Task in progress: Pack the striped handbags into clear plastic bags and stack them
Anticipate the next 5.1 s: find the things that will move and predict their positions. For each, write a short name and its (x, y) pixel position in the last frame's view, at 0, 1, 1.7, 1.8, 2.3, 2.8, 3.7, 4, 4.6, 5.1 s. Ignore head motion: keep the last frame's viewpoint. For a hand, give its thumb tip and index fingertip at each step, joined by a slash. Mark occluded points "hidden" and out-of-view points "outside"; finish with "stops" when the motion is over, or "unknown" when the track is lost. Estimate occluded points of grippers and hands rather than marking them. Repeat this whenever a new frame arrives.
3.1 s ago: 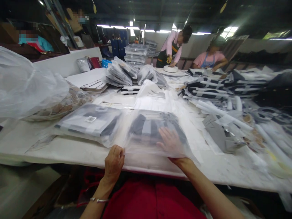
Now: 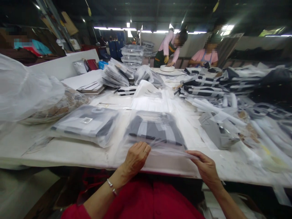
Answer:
left hand: (148, 148)/(148, 151) (121, 141)/(122, 143) (126, 133)/(124, 140) (126, 133)/(124, 139) (163, 139)/(157, 137) (157, 141)/(153, 141) (154, 166)/(155, 167) (155, 159)/(158, 152) (150, 151)/(151, 155) (136, 146)/(136, 150)

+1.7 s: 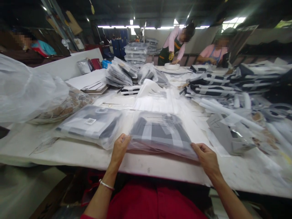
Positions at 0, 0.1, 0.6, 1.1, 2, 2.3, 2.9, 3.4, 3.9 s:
left hand: (130, 136)/(127, 143) (130, 135)/(128, 142) (168, 143)/(162, 140) (162, 145)/(158, 145) (159, 172)/(161, 172) (160, 164)/(163, 156) (154, 155)/(156, 159) (140, 150)/(140, 153) (131, 139)/(130, 142)
right hand: (192, 143)/(192, 148) (191, 143)/(192, 149) (192, 143)/(193, 149) (198, 149)/(195, 146) (176, 165)/(177, 168) (179, 161)/(180, 164) (197, 167)/(198, 168) (197, 151)/(194, 154) (197, 150)/(194, 153)

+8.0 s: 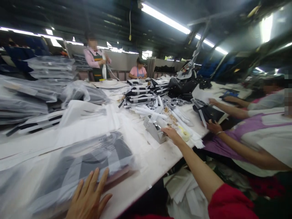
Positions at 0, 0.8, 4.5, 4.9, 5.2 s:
left hand: (107, 189)/(108, 171) (106, 189)/(108, 171) (108, 189)/(108, 175) (102, 192)/(101, 177) (102, 193)/(101, 177)
right hand: (163, 127)/(164, 131) (166, 139)/(169, 141) unknown

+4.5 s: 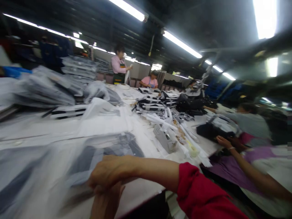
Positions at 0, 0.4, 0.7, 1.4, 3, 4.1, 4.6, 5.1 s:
black handbag with pale stripes: (105, 155) (105, 155) (105, 155) (105, 155) (119, 157) outside outside outside
clear plastic bag: (105, 155) (105, 155) (105, 155) (105, 155) (117, 158) outside outside outside
left hand: (125, 182)/(126, 169) (123, 182)/(122, 168) (123, 183)/(122, 168) (126, 182)/(123, 167) (77, 169)/(82, 172) outside unknown

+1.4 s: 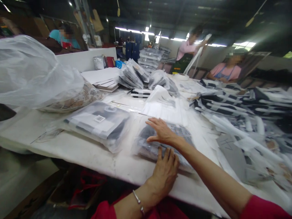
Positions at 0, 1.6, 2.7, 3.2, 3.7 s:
black handbag with pale stripes: (165, 144) (178, 146) (104, 124) (95, 122) (96, 115)
clear plastic bag: (165, 144) (176, 146) (104, 124) (95, 122) (96, 115)
left hand: (179, 171)/(177, 155) (149, 136)/(149, 140) (97, 143)/(109, 144) unknown
right hand: (148, 140)/(147, 123) (175, 163)/(177, 150) (111, 107)/(112, 102) (126, 111)/(130, 106) (180, 129)/(175, 126)

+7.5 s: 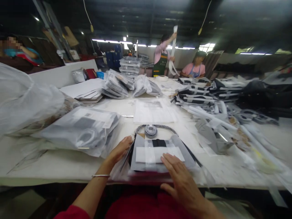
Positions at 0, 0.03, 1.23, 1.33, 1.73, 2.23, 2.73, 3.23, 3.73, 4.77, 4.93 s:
left hand: (132, 136)/(134, 137) (131, 137)/(134, 138) (139, 146)/(138, 138) (140, 148)/(139, 139) (144, 155)/(147, 145) (145, 143)/(147, 138) (152, 119)/(154, 116) (153, 118)/(151, 117) (155, 116)/(154, 118) (156, 116)/(156, 116) (154, 118)/(153, 118)
right hand: (164, 180)/(159, 161) (162, 180)/(157, 160) (165, 185)/(160, 186) (170, 176)/(166, 173) (179, 158)/(176, 148) (177, 130)/(176, 135) (157, 118)/(157, 119) (157, 118)/(157, 119) (157, 118)/(158, 118) (160, 118)/(161, 117) (162, 117)/(161, 117)

